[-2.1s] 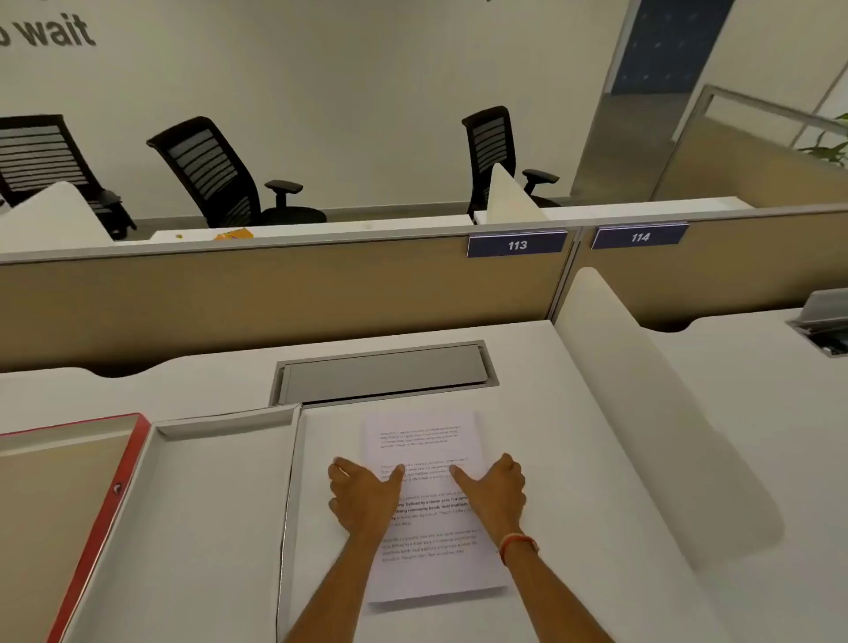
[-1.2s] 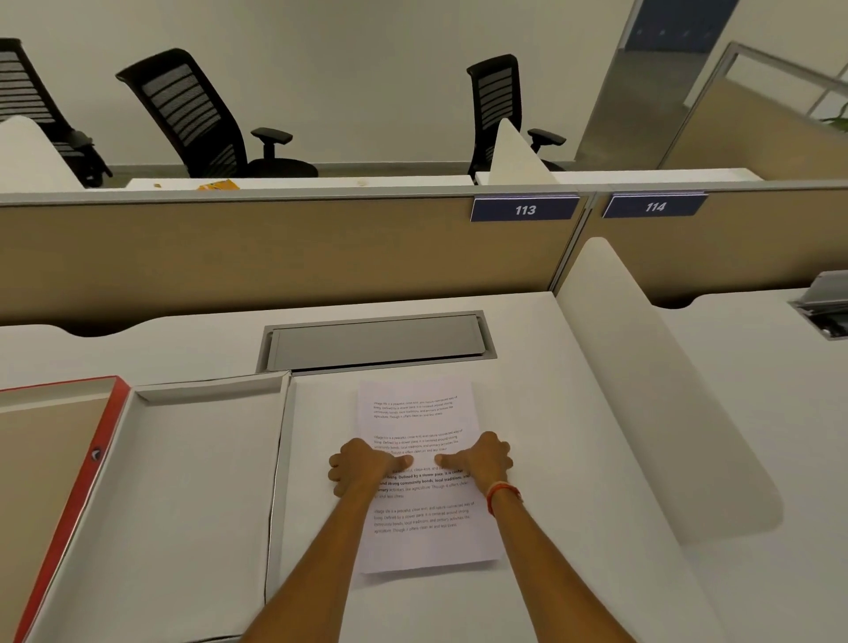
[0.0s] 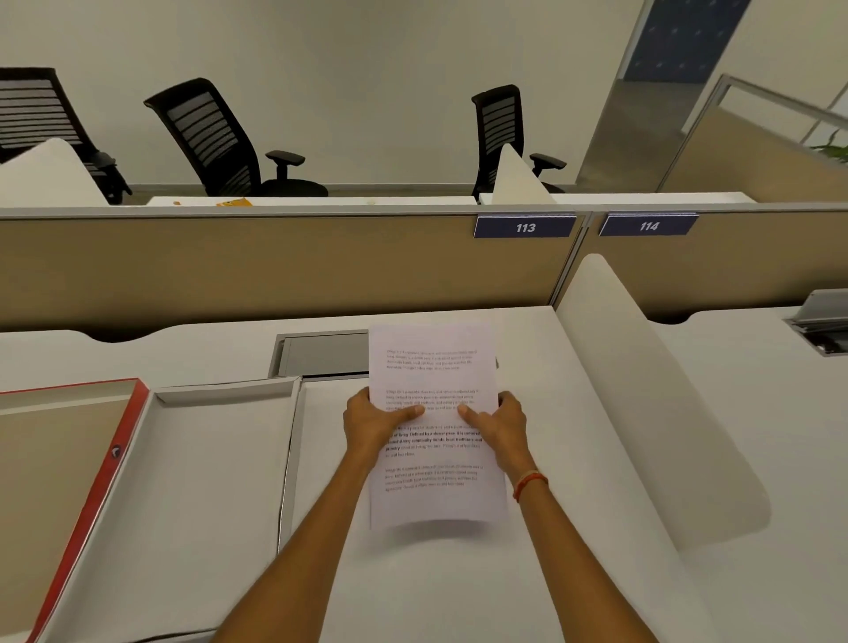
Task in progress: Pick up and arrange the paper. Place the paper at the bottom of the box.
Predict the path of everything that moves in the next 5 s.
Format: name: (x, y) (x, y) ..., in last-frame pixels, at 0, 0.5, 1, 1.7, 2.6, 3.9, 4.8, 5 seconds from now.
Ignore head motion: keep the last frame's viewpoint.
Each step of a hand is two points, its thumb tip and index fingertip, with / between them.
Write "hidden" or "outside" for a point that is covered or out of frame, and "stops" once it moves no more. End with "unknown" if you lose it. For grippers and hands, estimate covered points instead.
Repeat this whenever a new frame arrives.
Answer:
stack of printed white paper: (435, 424) (454, 403) (458, 422) (456, 423) (444, 391) (259, 436) (173, 473) (179, 476)
left hand: (423, 404)/(393, 395) (431, 395)/(407, 369) (437, 407)/(413, 384) (431, 419)/(405, 383) (413, 371)/(395, 357) (233, 408)/(230, 394) (156, 451)/(154, 437) (159, 456)/(157, 441)
right hand: (460, 403)/(484, 400) (477, 400)/(497, 375) (480, 418)/(499, 392) (480, 421)/(496, 389) (470, 380)/(488, 371) (292, 413)/(311, 395) (205, 451)/(231, 433) (207, 458)/(237, 436)

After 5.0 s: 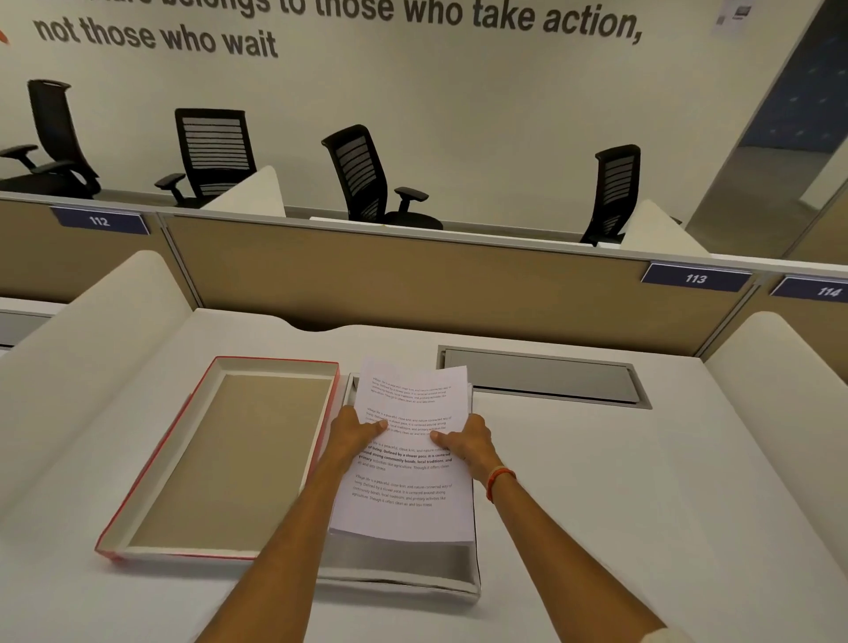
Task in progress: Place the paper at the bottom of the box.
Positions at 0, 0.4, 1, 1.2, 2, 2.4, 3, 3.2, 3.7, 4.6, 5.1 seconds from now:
stack of printed white paper: (408, 447) (403, 456) (399, 466) stops
left hand: (387, 427)/(376, 416) (383, 437)/(372, 427) (380, 446)/(367, 439) (379, 446)/(366, 438) (369, 457)/(363, 447) (374, 455)/(355, 449) (370, 461)/(354, 452) (375, 449)/(355, 445) (370, 499)/(373, 530) (378, 517)/(377, 523) (379, 521)/(376, 522)
right hand: (428, 437)/(444, 424) (428, 450)/(443, 436) (437, 457)/(439, 449) (436, 457)/(440, 447) (447, 459)/(446, 449) (455, 462)/(452, 454) (460, 462)/(452, 457) (457, 442)/(454, 436) (430, 387)/(428, 386) (414, 414)/(411, 402) (416, 409)/(407, 400)

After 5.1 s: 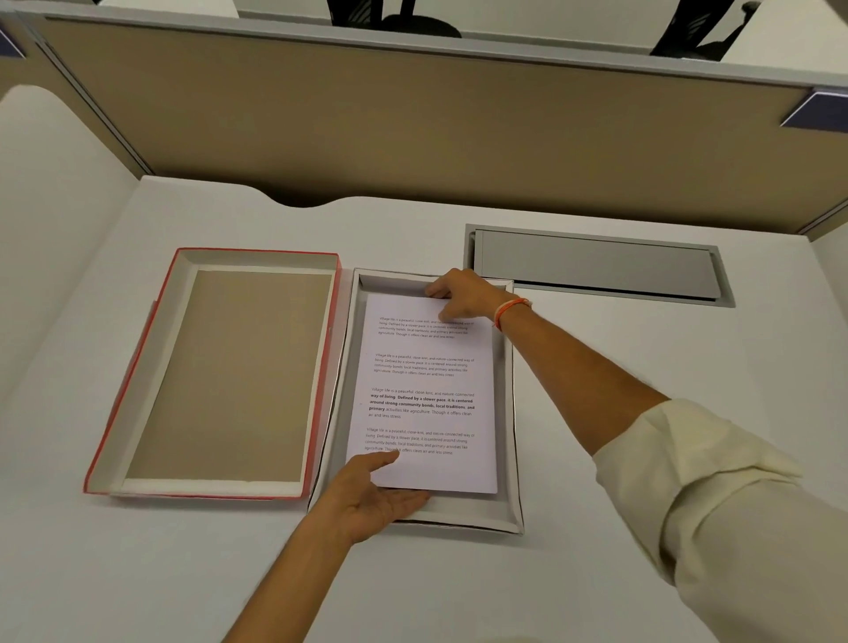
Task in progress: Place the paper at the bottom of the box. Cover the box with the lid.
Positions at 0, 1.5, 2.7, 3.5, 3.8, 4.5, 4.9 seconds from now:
red-edged cardboard box lid: (231, 371) (231, 371) (211, 360) (228, 365) (250, 370) (240, 364) (292, 362)
left hand: (406, 462)/(401, 454) (174, 384)/(152, 361) (66, 392)/(71, 364) (128, 370)/(93, 335) (201, 379)/(145, 336) (176, 349)/(209, 371) (228, 368)/(272, 381)
right hand: (443, 317)/(430, 303) (316, 380)/(339, 336) (303, 433)/(304, 407) (131, 241)/(159, 255) (198, 280)/(210, 270) (256, 281)/(259, 268) (369, 291)/(358, 287)

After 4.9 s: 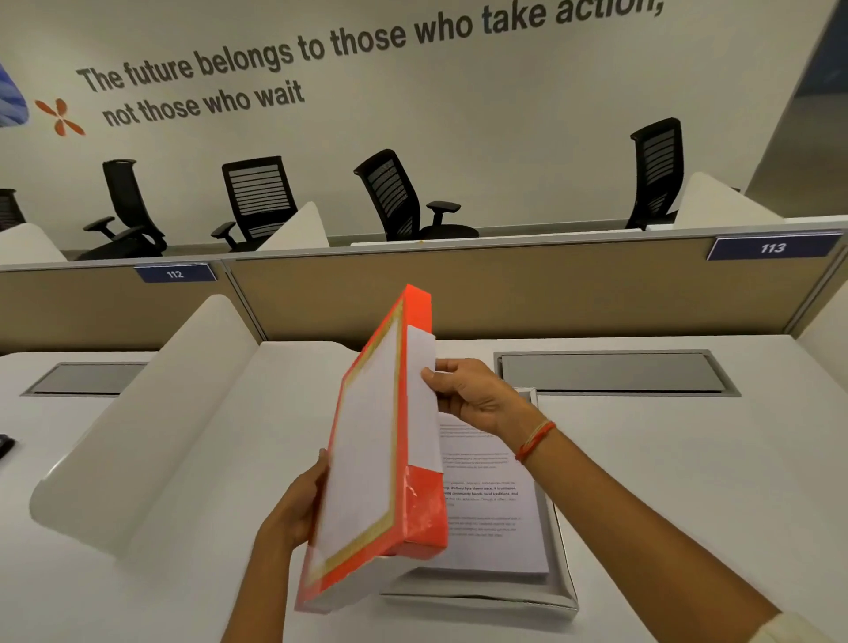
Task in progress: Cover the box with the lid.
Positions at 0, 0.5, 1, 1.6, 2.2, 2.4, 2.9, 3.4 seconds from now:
red-edged cardboard box lid: (368, 451) (447, 471) (471, 478) (473, 483) stops
left hand: (327, 450)/(353, 466) (382, 455)/(378, 447) (408, 450)/(401, 440) (407, 452)/(396, 442) (447, 454)/(427, 423) (454, 454)/(430, 424) stops
right hand: (425, 375)/(417, 377) (514, 421)/(516, 431) (542, 438)/(550, 442) (537, 447)/(546, 449) (494, 451)/(521, 425) (487, 456)/(516, 430) stops

